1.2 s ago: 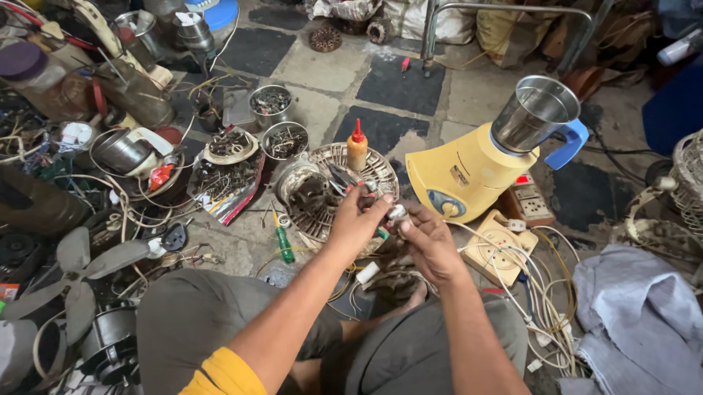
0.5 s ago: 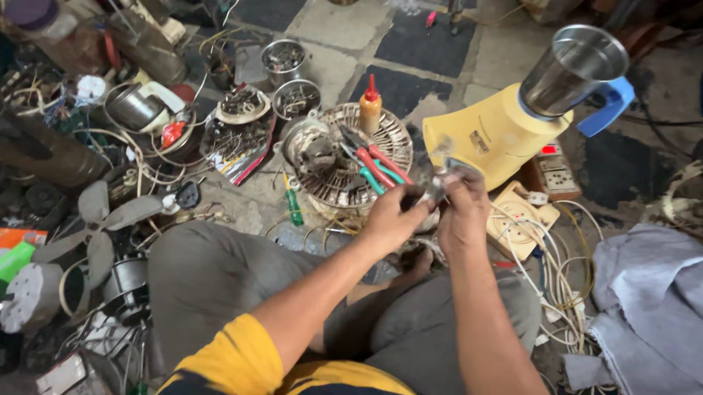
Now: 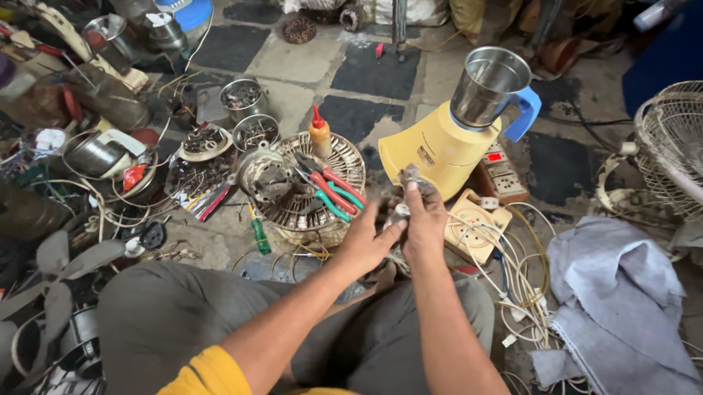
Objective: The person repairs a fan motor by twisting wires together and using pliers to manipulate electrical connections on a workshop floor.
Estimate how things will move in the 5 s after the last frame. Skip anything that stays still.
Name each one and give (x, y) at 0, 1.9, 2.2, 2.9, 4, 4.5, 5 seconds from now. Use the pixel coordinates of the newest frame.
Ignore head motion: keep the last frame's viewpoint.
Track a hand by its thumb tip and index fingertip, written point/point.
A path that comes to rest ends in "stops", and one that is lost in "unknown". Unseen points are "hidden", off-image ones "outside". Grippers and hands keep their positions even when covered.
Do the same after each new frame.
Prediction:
grey metal fan motor: (267, 178) (267, 178) (267, 178) (267, 178) (279, 164) (275, 167) (277, 170)
dirty grey rag: (404, 200) hidden hidden (384, 237) stops
small metal motor part: (401, 211) hidden hidden (289, 216) (289, 170) hidden hidden
right hand: (413, 187)/(413, 182) outside (391, 276)/(394, 268) (304, 225)/(309, 207) (291, 177)/(292, 170) (297, 174)/(295, 172) (298, 172)/(298, 176)

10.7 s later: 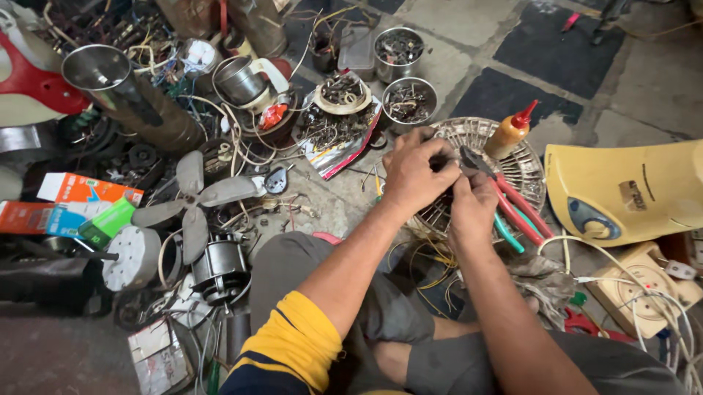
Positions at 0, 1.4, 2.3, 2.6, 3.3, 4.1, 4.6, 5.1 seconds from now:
grey metal fan motor: (442, 160) (424, 159) stops
left hand: (454, 168)/(449, 157) (426, 158)/(422, 150) (421, 166)/(420, 159) (420, 166)/(418, 158) (418, 170)/(420, 157) (422, 166)/(417, 157) stops
right hand: (457, 172)/(453, 170) (435, 173)/(436, 167) (440, 172)/(436, 171) (439, 173)/(435, 172) (438, 172)/(436, 171) (435, 172)/(436, 174) (435, 171)/(437, 173) (434, 166)/(438, 174)

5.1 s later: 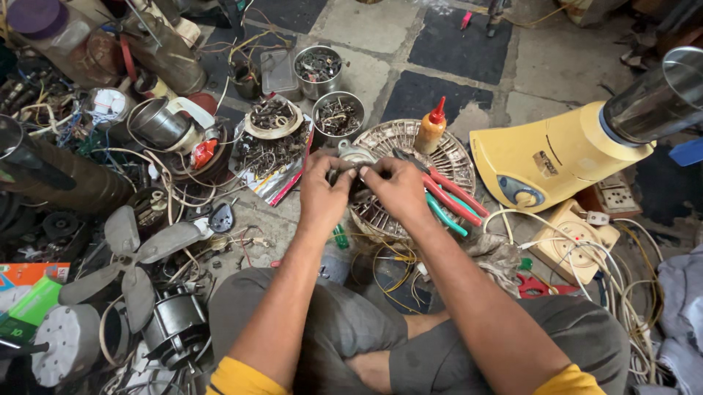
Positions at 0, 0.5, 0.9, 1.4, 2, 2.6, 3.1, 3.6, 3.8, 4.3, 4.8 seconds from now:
grey metal fan motor: (353, 166) (350, 170) (360, 168) (359, 166) (377, 176) (375, 173) (374, 179) (364, 175) (342, 169) (354, 182) (341, 180)
white cylindrical capacitor with wires: (422, 269) (422, 269) (422, 269) (422, 269) (422, 269) (422, 244) (421, 222) (404, 237) (398, 232) (381, 213) (363, 200)
left hand: (352, 173)/(346, 168) (351, 172)/(344, 162) (355, 171)/(353, 164) (359, 175)/(363, 162) (371, 179)/(390, 160) (382, 173)/(391, 161) (382, 178)/(392, 170) (361, 171)/(372, 161) (340, 157)/(344, 149) (347, 180)/(343, 166) (337, 187)/(337, 169)
right hand: (365, 173)/(371, 179) (368, 171)/(376, 172) (392, 178)/(384, 173) (452, 187)/(449, 177) (502, 229)/(498, 222) (425, 277)/(421, 263) (441, 228)/(436, 218) (418, 215)/(411, 214) (413, 221)/(404, 214) (390, 210)/(389, 194) (368, 203)/(376, 192)

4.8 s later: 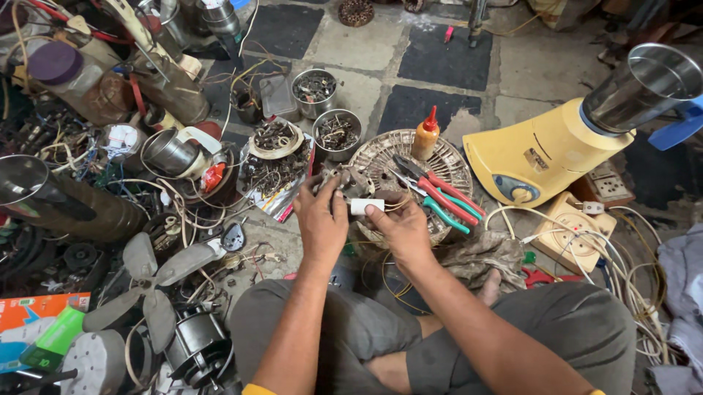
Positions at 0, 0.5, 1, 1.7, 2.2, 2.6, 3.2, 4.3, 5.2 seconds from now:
grey metal fan motor: (343, 189) (343, 197) (335, 192) (336, 194) stops
white cylindrical capacitor with wires: (366, 206) (363, 207) (353, 206) (333, 198) (325, 197) (322, 196) (326, 199) (328, 201) (428, 256)
left hand: (340, 196)/(339, 179) (336, 208)/(334, 190) (330, 207)/(327, 195) (328, 210)/(318, 182) (327, 213)/(316, 182) (322, 210)/(314, 180) (325, 213)/(316, 182) (325, 211)/(310, 186) (325, 207)/(315, 202)
right hand: (370, 209)/(377, 198) (363, 210)/(375, 201) (352, 211)/(366, 204) (332, 207)/(345, 199) (326, 209)/(334, 197) (330, 212)/(334, 196) (335, 213)/(333, 193) (336, 217)/(340, 197) (430, 267)/(442, 254)

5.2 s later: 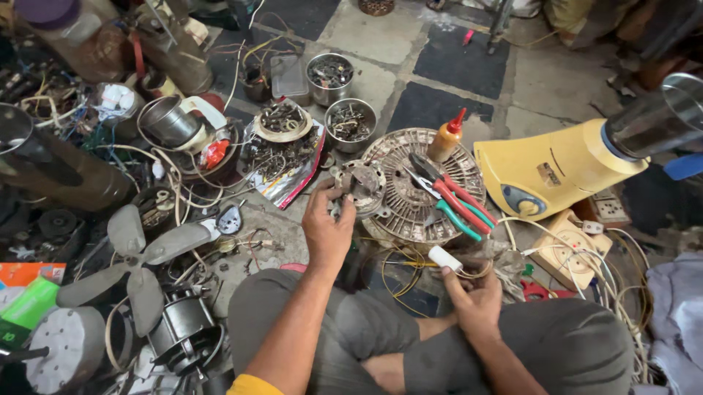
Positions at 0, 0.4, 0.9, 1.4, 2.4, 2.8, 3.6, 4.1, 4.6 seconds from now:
grey metal fan motor: (356, 188) (360, 187) (359, 190) (361, 191) (359, 192) (399, 176) (403, 197) (396, 193) (388, 193)
white cylindrical capacitor with wires: (444, 259) (438, 257) (435, 264) (431, 266) hidden hidden hidden hidden hidden
left hand: (348, 198)/(339, 192) (350, 201)/(342, 196) (342, 211)/(340, 193) (353, 204)/(342, 190) (346, 203)/(337, 196) (380, 186)/(373, 175) (395, 207)/(385, 196) stops
right hand: (445, 270)/(457, 258) (441, 271)/(453, 258) (438, 277)/(448, 262) (433, 278)/(443, 264) (368, 222)/(370, 187) (394, 207)/(410, 182) (410, 226)/(429, 199) (407, 206)/(401, 186) (399, 204)/(391, 191)

